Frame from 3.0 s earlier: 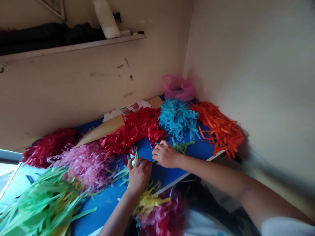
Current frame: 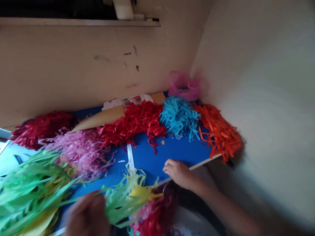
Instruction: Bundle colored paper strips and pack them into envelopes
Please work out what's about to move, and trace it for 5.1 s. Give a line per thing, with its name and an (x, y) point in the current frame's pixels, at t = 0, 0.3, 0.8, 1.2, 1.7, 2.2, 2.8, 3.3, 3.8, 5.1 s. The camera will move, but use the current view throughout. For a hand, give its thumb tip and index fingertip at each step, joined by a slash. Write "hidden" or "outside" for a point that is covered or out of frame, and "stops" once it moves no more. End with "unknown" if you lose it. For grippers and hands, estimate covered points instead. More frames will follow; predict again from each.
green paper tassel: (121, 200) (143, 210) (135, 196) (142, 203) (145, 197) (141, 195) (138, 234) outside outside outside
multicolored paper tassel bundle: (150, 208) (150, 208) (150, 208) (150, 208) (150, 208) (150, 208) (150, 208) outside hidden hidden
thin white ribbon: hidden hidden hidden hidden hidden hidden (168, 193) (182, 213) hidden outside
left hand: (109, 187)/(112, 185) (150, 180)/(152, 181) (153, 183)/(155, 183) (155, 187)/(154, 186) (152, 187)/(152, 187) (156, 189)/(158, 191) (139, 213)/(141, 211) outside outside outside
right hand: (165, 171)/(162, 174) (155, 180)/(153, 180) (157, 179)/(154, 178) (155, 185)/(156, 185) (159, 181)/(159, 181) (160, 185)/(159, 187) (172, 187)/(167, 184) (184, 199)/(181, 201) outside outside

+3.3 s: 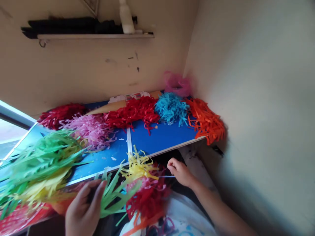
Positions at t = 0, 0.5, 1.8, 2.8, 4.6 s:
green paper tassel: (116, 195) (161, 204) (145, 203) hidden (197, 155)
multicolored paper tassel bundle: (145, 190) (140, 187) (121, 184) (107, 207) (187, 178)
thin white ribbon: (166, 176) hidden (143, 182) (175, 172) (153, 170)
left hand: (107, 185)/(104, 184) (161, 187)/(163, 190) (140, 185)/(139, 184) (107, 194)/(116, 183) (144, 183)/(148, 173)
right hand: (169, 166)/(167, 168) (168, 188)/(168, 193) (148, 184)/(148, 191) (211, 146)/(211, 149) (208, 162)/(207, 158)

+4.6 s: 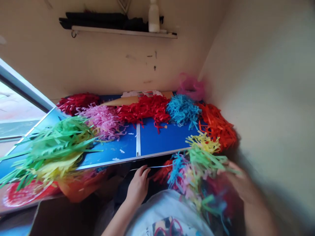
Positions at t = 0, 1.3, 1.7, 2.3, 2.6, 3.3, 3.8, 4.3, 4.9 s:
green paper tassel: (207, 159) (151, 158) (154, 162) (152, 165) (155, 160) (166, 158) (164, 152) (161, 157) (157, 156)
multicolored paper tassel bundle: (199, 180) (152, 191) (152, 189) (152, 196) (150, 193) (154, 183) (159, 177) (157, 182) (154, 186)
thin white ribbon: (158, 167) (168, 179) (211, 162) hidden hidden hidden hidden hidden hidden
left hand: (149, 178)/(153, 169) (154, 176)/(157, 173) (157, 177)/(156, 174) (150, 181)/(157, 181) (139, 164)/(137, 169) (159, 189)/(159, 188) (157, 173)/(158, 175) (139, 183)/(144, 179) (141, 171)/(143, 168)
right hand: (219, 168)/(217, 164) (180, 179)/(182, 185) unknown

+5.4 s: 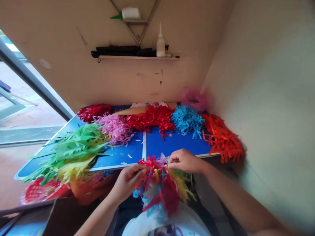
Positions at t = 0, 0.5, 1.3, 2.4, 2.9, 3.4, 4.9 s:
green paper tassel: hidden hidden hidden (172, 150) (173, 152) (166, 157) hidden
multicolored paper tassel bundle: (160, 184) (162, 184) (162, 181) (149, 159) (158, 166) (157, 195) hidden
left hand: (148, 170)/(150, 170) (147, 176)/(148, 169) (146, 176)/(148, 174) (163, 180)/(158, 162) (161, 189)/(167, 177) (167, 177)/(165, 174) unknown
right hand: (169, 165)/(170, 167) (169, 167)/(171, 170) (171, 165)/(171, 169) (159, 163)/(160, 169) (165, 175)/(165, 179) (169, 171)/(168, 181) unknown

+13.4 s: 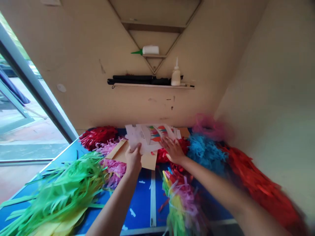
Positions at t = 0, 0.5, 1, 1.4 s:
printed white packaging envelope: (152, 137) hidden outside outside

